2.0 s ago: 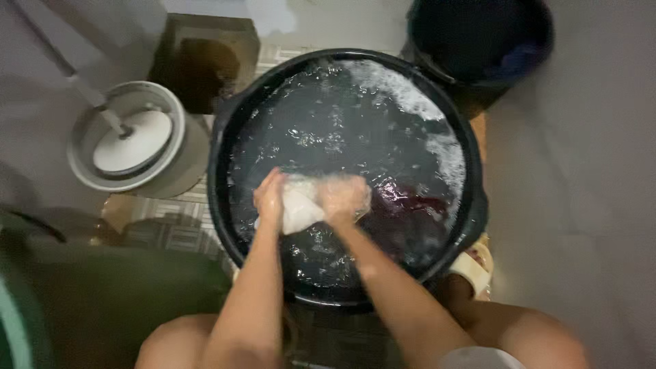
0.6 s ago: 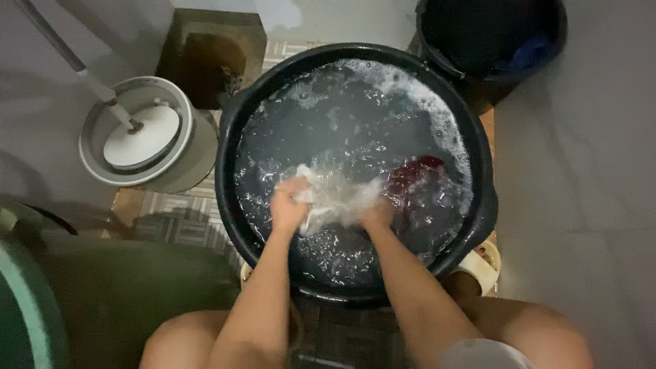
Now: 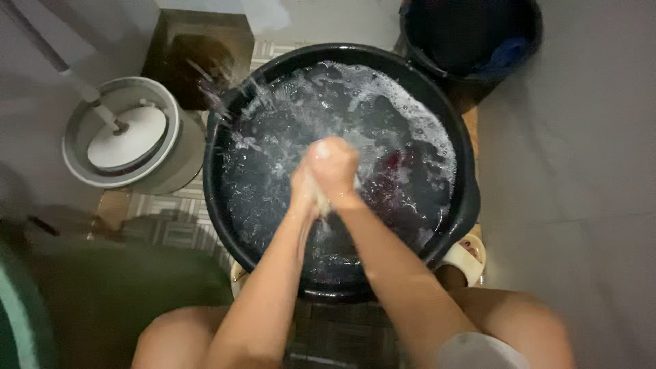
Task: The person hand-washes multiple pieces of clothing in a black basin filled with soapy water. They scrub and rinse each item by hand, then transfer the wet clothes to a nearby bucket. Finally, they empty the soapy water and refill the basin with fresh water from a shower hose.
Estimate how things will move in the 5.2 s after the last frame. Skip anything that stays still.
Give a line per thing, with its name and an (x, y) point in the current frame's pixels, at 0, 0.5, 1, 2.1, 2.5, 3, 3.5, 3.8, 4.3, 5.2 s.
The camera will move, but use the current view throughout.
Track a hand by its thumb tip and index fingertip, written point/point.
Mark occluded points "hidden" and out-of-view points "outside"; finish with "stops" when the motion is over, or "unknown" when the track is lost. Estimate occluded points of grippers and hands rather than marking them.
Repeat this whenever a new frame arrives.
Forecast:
white garment: (323, 195) (329, 170) (328, 201) (335, 162) (324, 176) (311, 190) (322, 190) (339, 164) (320, 185) (302, 183)
left hand: (308, 152)/(324, 151) (283, 177)/(258, 154) (289, 187)/(287, 180) (286, 146)/(277, 143) (314, 215)/(308, 186) (284, 170)/(297, 166) (318, 162)/(323, 164) (294, 146)/(286, 150) (304, 212)/(292, 193) (295, 157)/(308, 152)
right hand: (311, 148)/(316, 148) (384, 129)/(403, 119) (348, 201)/(359, 186) (394, 115)/(398, 132) (335, 178)/(354, 147) (298, 179)/(313, 166) (322, 137)/(328, 149) (396, 121)/(384, 135) (325, 200)/(333, 170) (288, 163)/(301, 166)

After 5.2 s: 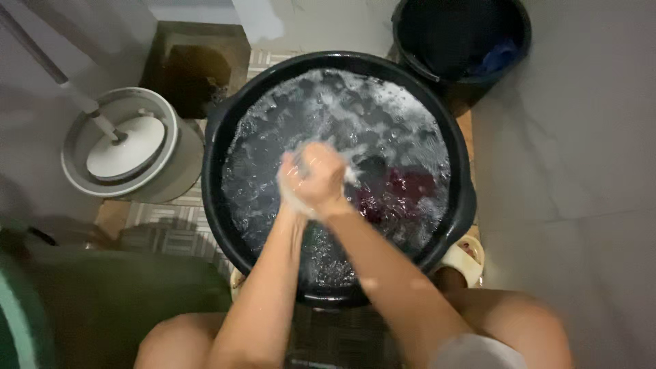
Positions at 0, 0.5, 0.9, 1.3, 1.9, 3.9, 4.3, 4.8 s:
white garment: (302, 184) (321, 183) (307, 210) (291, 180) (310, 158) (304, 175) outside (517, 16)
left hand: (295, 160)/(307, 155) (313, 206)/(294, 171) (305, 248)/(285, 207) (311, 191)/(295, 161) (308, 171)/(308, 133) (302, 132)/(304, 152) (318, 77)/(331, 76) (387, 211)/(384, 184)
right hand: (288, 163)/(300, 166) (341, 170)/(361, 157) (342, 221)/(349, 215) (281, 153)/(289, 154) (335, 105)/(310, 123) (295, 212)/(297, 205) (422, 7)/outside (500, 61)/(511, 29)

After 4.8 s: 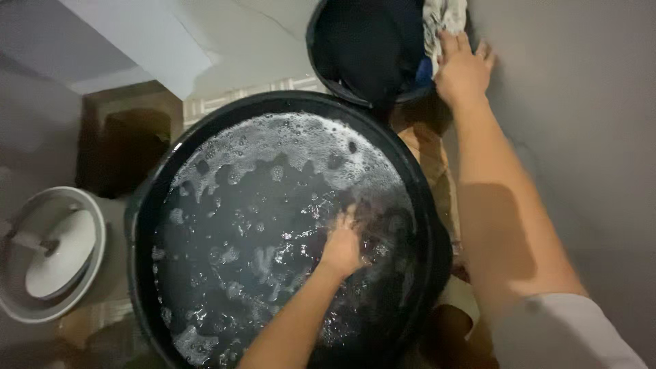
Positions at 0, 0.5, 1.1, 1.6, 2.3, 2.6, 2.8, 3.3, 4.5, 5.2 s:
white garment: (443, 23) (443, 100) stops
dark red garment: (374, 228) (293, 280) (230, 265) (313, 234) (226, 295) (248, 252) (289, 256) (309, 273) (294, 253) outside
left hand: (364, 256)/(354, 225) (284, 253)/(277, 239) (251, 203)/(265, 189) (274, 233)/(273, 221) (249, 253)/(261, 241) (251, 239)/(262, 232) (279, 230)/(282, 228) (296, 289)/(282, 261) (307, 231)/(307, 245) (308, 253)/(296, 237)
right hand: (444, 66)/(447, 30) (334, 167)/(337, 147) (243, 247)/(244, 249) (354, 202)/(368, 192) (222, 299)/(230, 292) (236, 253)/(244, 257) (296, 214)/(307, 218) (325, 261)/(338, 255) (258, 315)/(254, 318) (367, 35)/outside

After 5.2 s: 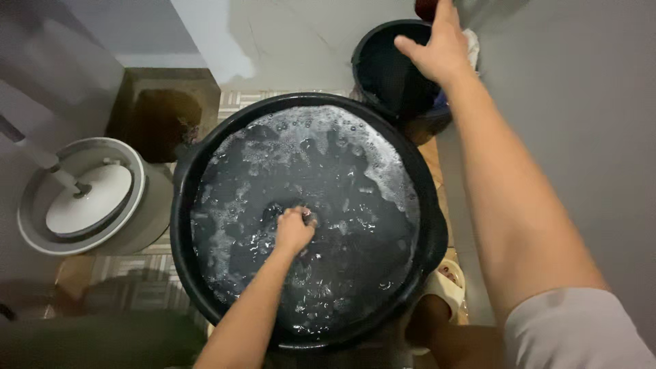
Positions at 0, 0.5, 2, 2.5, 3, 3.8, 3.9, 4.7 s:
dark red garment: (425, 9) (433, 51) stops
black garment: (287, 213) hidden (313, 206) (286, 214) (328, 210) (316, 238) (298, 212) (273, 166)
left hand: (315, 223)/(306, 209) (286, 249)/(281, 238) (302, 246)/(299, 230) (278, 197)/(296, 195) (316, 176)/(325, 176) (319, 259)/(306, 216) (314, 235)/(299, 202) (272, 146)/(289, 153)
right hand: (402, 42)/outside (326, 186)/(329, 179) (325, 229)/(334, 203) (280, 228)/(280, 229) (341, 162)/(344, 166) (317, 203)/(323, 202) (304, 187)/(303, 189) (267, 180)/(272, 177)

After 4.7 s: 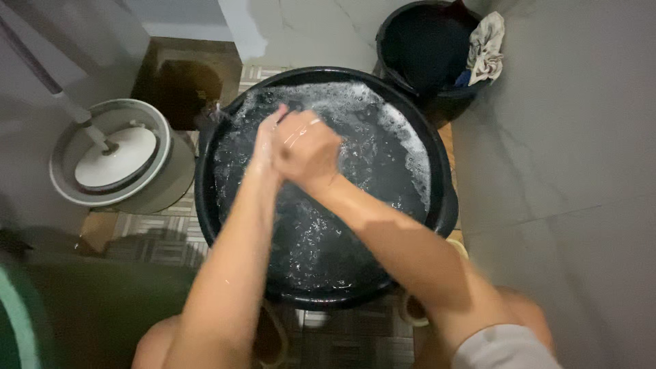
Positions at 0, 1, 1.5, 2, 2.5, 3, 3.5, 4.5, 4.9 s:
black garment: (287, 128) outside (397, 14) stops
gray garment: hidden hidden hidden (324, 194) (310, 172) (356, 179) (324, 215) (341, 191) (310, 183)
left hand: (286, 112)/(302, 121) (330, 190)/(319, 178) (298, 245)/(297, 232) (320, 151)/(322, 158) (294, 151)/(313, 148) (328, 170)/(337, 169) (296, 223)/(297, 209) (323, 161)/(327, 169) (303, 214)/(295, 185)
right hand: (281, 141)/(286, 138) outside (339, 199)/(349, 169) (340, 189)/(342, 187) (310, 156)/(315, 154) (381, 145)/(389, 157) (346, 222)/(353, 212) (362, 147)/(369, 150) (325, 199)/(336, 175)

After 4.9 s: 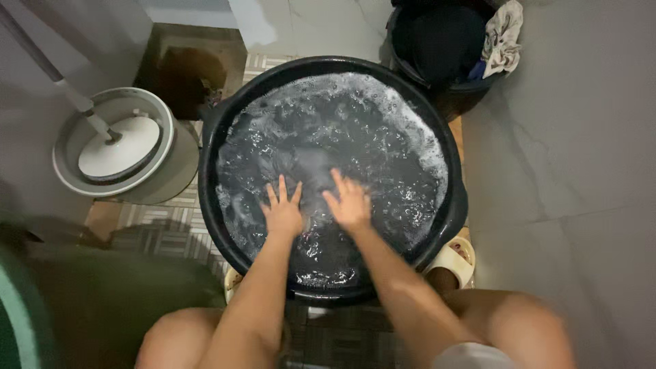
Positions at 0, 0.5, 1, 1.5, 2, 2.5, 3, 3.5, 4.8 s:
gray garment: (313, 179) (291, 186) (317, 176) (326, 195) (308, 209) (301, 179) (340, 173) (324, 207) (320, 208)
left hand: (305, 210)/(298, 180) (281, 182)/(273, 171) (301, 152)/(304, 148) (297, 209)/(302, 189) (294, 189)/(290, 183) (291, 159)/(306, 152) (300, 162)/(295, 155) (299, 210)/(294, 194) (303, 222)/(290, 193)
right hand: (328, 196)/(340, 171) (278, 192)/(279, 195) (314, 141)/(320, 152) (352, 181)/(360, 153) (321, 192)/(327, 192) (272, 175)/(289, 186) (390, 146)/(405, 145) (339, 208)/(357, 193) (338, 215)/(356, 194)

